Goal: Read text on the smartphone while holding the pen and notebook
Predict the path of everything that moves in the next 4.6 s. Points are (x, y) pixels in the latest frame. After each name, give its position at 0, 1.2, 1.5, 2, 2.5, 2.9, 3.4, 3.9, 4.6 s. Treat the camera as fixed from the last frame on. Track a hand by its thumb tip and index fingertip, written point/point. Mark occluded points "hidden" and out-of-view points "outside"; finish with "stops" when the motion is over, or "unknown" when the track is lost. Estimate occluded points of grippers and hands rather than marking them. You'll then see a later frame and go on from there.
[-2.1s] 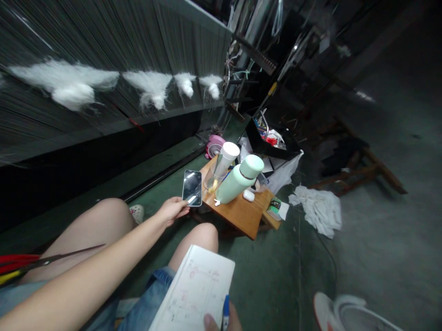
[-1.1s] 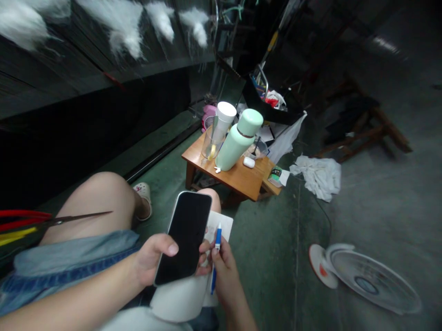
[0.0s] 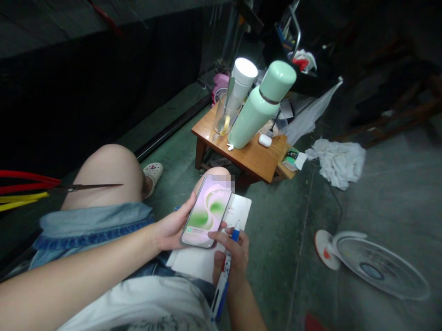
smartphone: (207, 212) (199, 205) (201, 209) (200, 208) (198, 205) (200, 204) stops
blue, red and white pen: (225, 269) (224, 292) (219, 290) (216, 284) (219, 289) (219, 284) (231, 282) (224, 284) (228, 282)
left hand: (198, 196)/(227, 213) (185, 192)/(213, 199) (186, 195)/(214, 201) (186, 193)/(215, 202) (184, 189)/(214, 198) (188, 192)/(216, 200) (189, 192)/(216, 198) (189, 191)/(217, 199) (192, 192)/(217, 201)
right hand: (218, 251)/(216, 235) (197, 265)/(199, 257) (194, 255)/(198, 256) (192, 250)/(192, 258) (194, 251)/(198, 255) (195, 247)/(196, 257) (201, 245)/(202, 257) (200, 247)/(199, 259) (200, 249)/(202, 258)

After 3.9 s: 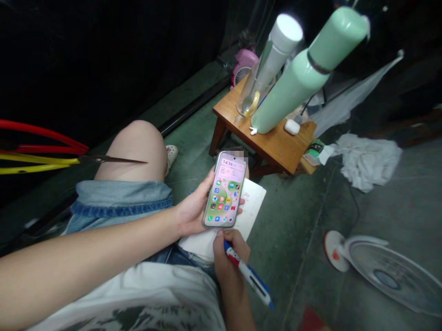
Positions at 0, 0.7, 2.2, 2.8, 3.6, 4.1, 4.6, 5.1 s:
blue, red and white pen: (247, 273) (251, 271) (250, 282) (252, 275) (254, 277) (259, 280) (256, 279) (254, 279)
right hand: (221, 233)/(220, 243) (222, 234)/(223, 243) (225, 237)/(227, 242) (225, 234)/(228, 246) (227, 234)/(229, 246) stops

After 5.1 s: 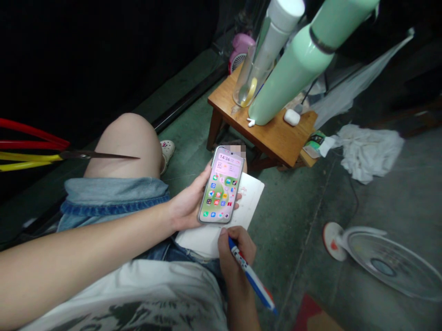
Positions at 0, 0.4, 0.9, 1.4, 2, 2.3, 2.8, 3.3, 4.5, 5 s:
smartphone: (221, 186) (222, 187) (222, 187) (222, 187) (220, 186) (221, 186) (221, 186) (221, 187) (218, 193) (222, 198)
blue, red and white pen: (251, 274) (254, 273) (254, 271) (256, 273) (263, 282) (259, 276) (258, 274) (260, 273) (240, 276) (226, 266)
left hand: (212, 168)/(238, 181) (212, 168)/(239, 182) (212, 169)/(239, 182) (212, 169)/(239, 181) (211, 168)/(238, 181) (211, 168)/(238, 181) (212, 169)/(239, 181) (211, 170)/(238, 183) (208, 175)/(235, 191) (215, 182)/(239, 192)
right hand: (226, 233)/(228, 242) (225, 234)/(227, 241) (226, 233)/(227, 242) (228, 232)/(229, 242) (233, 234)/(234, 244) (228, 233)/(230, 240) (228, 233)/(230, 241) (230, 233)/(232, 243) (237, 234)/(241, 223) (224, 219)/(223, 215)

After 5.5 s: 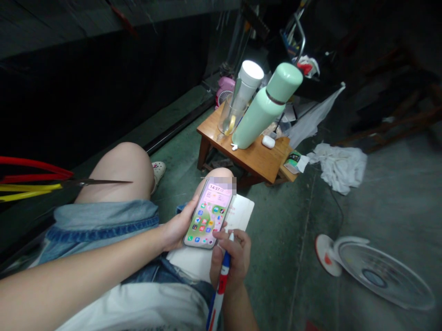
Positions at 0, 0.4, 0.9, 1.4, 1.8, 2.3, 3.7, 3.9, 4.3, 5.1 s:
blue, red and white pen: (221, 285) (222, 285) (222, 284) (224, 286) (222, 283) (221, 280) (229, 279) (230, 277) stops
right hand: (220, 248)/(220, 245) (222, 249)/(221, 246) (221, 247)/(220, 245) (224, 250)/(222, 246) (223, 248)/(220, 241) (222, 244)/(225, 238) (226, 243)/(228, 235) (227, 241)/(229, 234) stops

